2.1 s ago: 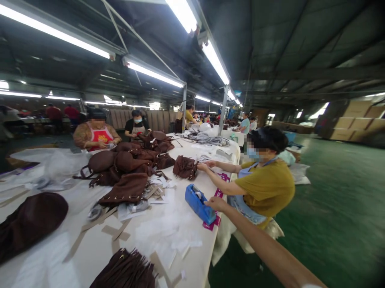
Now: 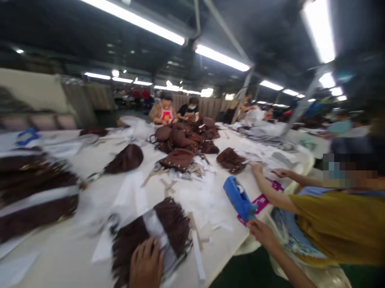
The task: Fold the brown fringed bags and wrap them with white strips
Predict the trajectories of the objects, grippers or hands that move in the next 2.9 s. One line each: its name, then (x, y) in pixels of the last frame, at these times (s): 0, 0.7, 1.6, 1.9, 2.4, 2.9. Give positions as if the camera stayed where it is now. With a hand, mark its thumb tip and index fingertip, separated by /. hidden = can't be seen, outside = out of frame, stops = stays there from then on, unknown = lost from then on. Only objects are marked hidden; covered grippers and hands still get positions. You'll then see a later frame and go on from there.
brown fringed bag with white strip: (153, 238) (145, 242) stops
piece of clear tape: (247, 222) (157, 239) (159, 242) (160, 244) (159, 243) hidden
left hand: (162, 250)/(165, 240) (159, 252)/(159, 241) (157, 254)/(158, 241) (155, 255)/(158, 243) (153, 256)/(156, 246) (154, 256)/(157, 242)
right hand: (244, 222)/(244, 225) (158, 235)/(161, 234) (160, 240)/(161, 239) (160, 241)/(161, 241) (161, 243)/(161, 242) unknown

